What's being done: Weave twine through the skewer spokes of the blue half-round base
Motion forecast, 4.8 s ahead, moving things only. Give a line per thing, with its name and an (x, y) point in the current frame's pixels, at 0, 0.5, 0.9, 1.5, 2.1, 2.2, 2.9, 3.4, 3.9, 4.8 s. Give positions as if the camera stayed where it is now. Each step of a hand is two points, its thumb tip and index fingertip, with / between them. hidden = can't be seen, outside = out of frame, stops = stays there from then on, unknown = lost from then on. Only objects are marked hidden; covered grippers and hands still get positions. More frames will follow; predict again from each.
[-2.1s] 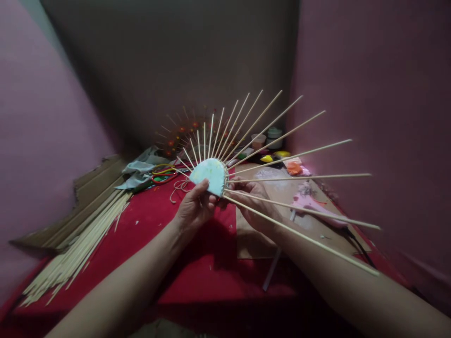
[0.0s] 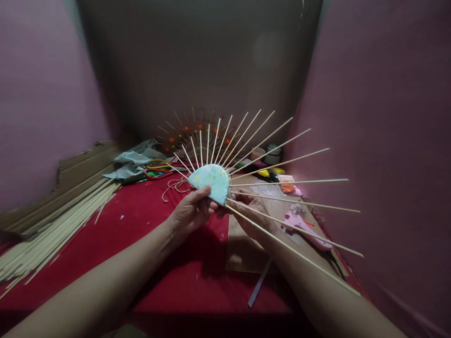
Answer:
blue half-round base with skewer spokes: (211, 180) (211, 182) (210, 182) (209, 181) (210, 183) (210, 183) (213, 183) (214, 186) (216, 184) (205, 160)
left hand: (211, 188)/(214, 194) (213, 189)/(216, 193) (213, 190)/(217, 192) (211, 193)/(215, 192) (214, 193)/(217, 196) (214, 193)/(218, 195) (215, 192)/(217, 194) (213, 191)/(216, 190) (214, 190)/(218, 197) (200, 176)/(206, 172)
right hand: (228, 203)/(230, 202) (229, 204)/(228, 203) (228, 202)/(229, 203) (228, 202)/(230, 201) (230, 204)/(233, 196) (230, 203)/(233, 196) (231, 202)/(233, 195) (230, 203)/(230, 196) (230, 204)/(232, 191) (208, 165)/(216, 146)

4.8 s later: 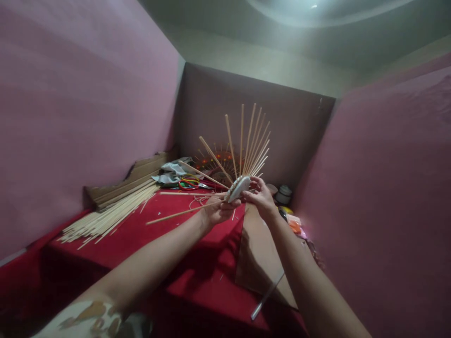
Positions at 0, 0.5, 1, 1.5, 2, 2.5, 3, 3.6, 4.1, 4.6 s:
blue half-round base with skewer spokes: (239, 188) (234, 187) (236, 187) (236, 188) (231, 185) (244, 198) (244, 201) (247, 202) (249, 202) (260, 200)
left hand: (233, 198)/(239, 197) (222, 200)/(226, 195) (218, 195)/(222, 192) (218, 193)/(217, 193) (212, 190)/(209, 189) (222, 197)/(224, 198) (224, 199)/(226, 201) (224, 200)/(227, 201) (225, 202)/(229, 204) (232, 228)/(232, 229)
right hand: (241, 192)/(248, 180) (239, 191)/(250, 184) (242, 193)/(256, 185) (241, 193)/(255, 187) (247, 198)/(251, 193) (237, 197)/(234, 197) (237, 202)/(235, 200) (238, 204)/(240, 200) (239, 204)/(241, 200) (251, 200)/(252, 199)

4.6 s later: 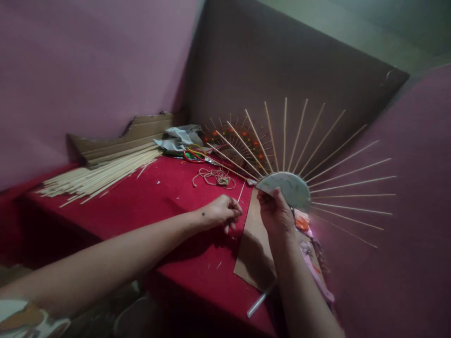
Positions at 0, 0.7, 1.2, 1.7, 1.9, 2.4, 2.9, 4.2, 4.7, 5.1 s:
blue half-round base with skewer spokes: (285, 190) (282, 192) (282, 193) (277, 194) (276, 193) (270, 191) (264, 192) stops
tan twine: (213, 177) (218, 179) (215, 176) (206, 184) (214, 202) (218, 213) (219, 215) (215, 216) stops
left hand: (243, 214)/(242, 215) (200, 177)/(197, 180) (138, 115)/(137, 114) (179, 151)/(187, 152) (223, 193)/(230, 192) (231, 194)/(231, 194) (239, 198)/(238, 202) stops
right hand: (275, 188)/(273, 186) (271, 192)/(271, 189) (274, 191)/(275, 189) (270, 192)/(269, 191) (266, 193)/(265, 191) (262, 193)/(261, 192) (257, 193)/(256, 193) (255, 194)/(253, 195) (257, 196)/(256, 196) (256, 197)/(256, 196)

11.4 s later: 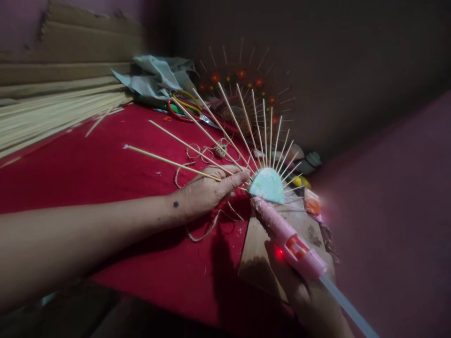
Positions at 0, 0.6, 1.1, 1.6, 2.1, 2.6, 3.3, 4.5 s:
blue half-round base with skewer spokes: (267, 185) (266, 184) (269, 185) (282, 185) (298, 178) (290, 179) (280, 182) (272, 188)
tan twine: (210, 218) (210, 218) (212, 219) (213, 227) (216, 222) (218, 222) (217, 229) (211, 236)
pink hot glue gun: hidden hidden (303, 254) (325, 276) stops
left hand: (250, 175)/(249, 189) (249, 173)/(239, 189) (251, 174)/(242, 189) (254, 206)/(252, 198) (247, 190)/(243, 194) (249, 188)/(250, 184) (256, 195)/(254, 199) (249, 200)/(248, 209)

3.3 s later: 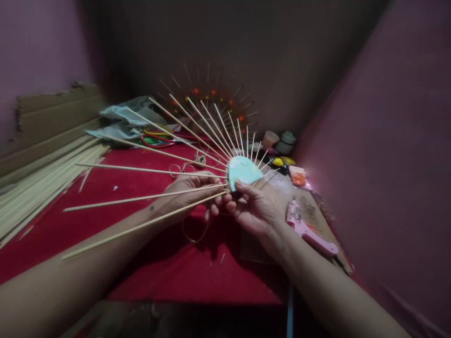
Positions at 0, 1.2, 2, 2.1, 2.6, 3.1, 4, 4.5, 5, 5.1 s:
blue half-round base with skewer spokes: (243, 171) (240, 178) stops
tan twine: (202, 225) (201, 233) stops
left hand: (225, 188)/(227, 192) (226, 194)/(229, 201) (223, 196)/(225, 204) (224, 196)/(225, 205) (223, 195)/(224, 207) (228, 206)/(230, 203) (223, 197)/(223, 206) stops
right hand: (234, 185)/(235, 185) (232, 188)/(234, 199) (226, 193)/(229, 200) (227, 194)/(229, 200) (228, 199)/(229, 205) stops

